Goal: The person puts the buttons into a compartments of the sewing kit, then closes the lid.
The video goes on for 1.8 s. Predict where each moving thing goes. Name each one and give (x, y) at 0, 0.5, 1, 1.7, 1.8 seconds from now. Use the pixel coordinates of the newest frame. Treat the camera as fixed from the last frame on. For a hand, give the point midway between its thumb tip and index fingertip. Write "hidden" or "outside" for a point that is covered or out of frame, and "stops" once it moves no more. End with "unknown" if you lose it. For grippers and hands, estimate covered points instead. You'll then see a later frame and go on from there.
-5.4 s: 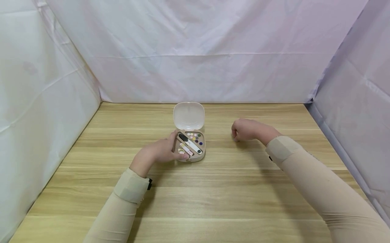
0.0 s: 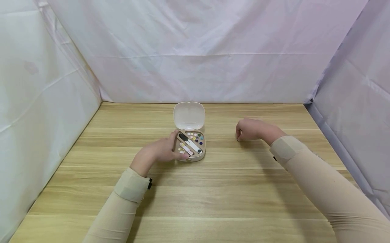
right hand: (240, 140) (241, 140) (242, 139) (231, 135) (228, 134)

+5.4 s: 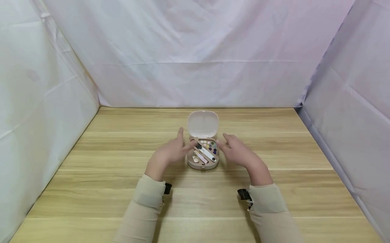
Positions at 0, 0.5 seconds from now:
left hand: (189, 134) (191, 117)
right hand: (221, 136) (220, 120)

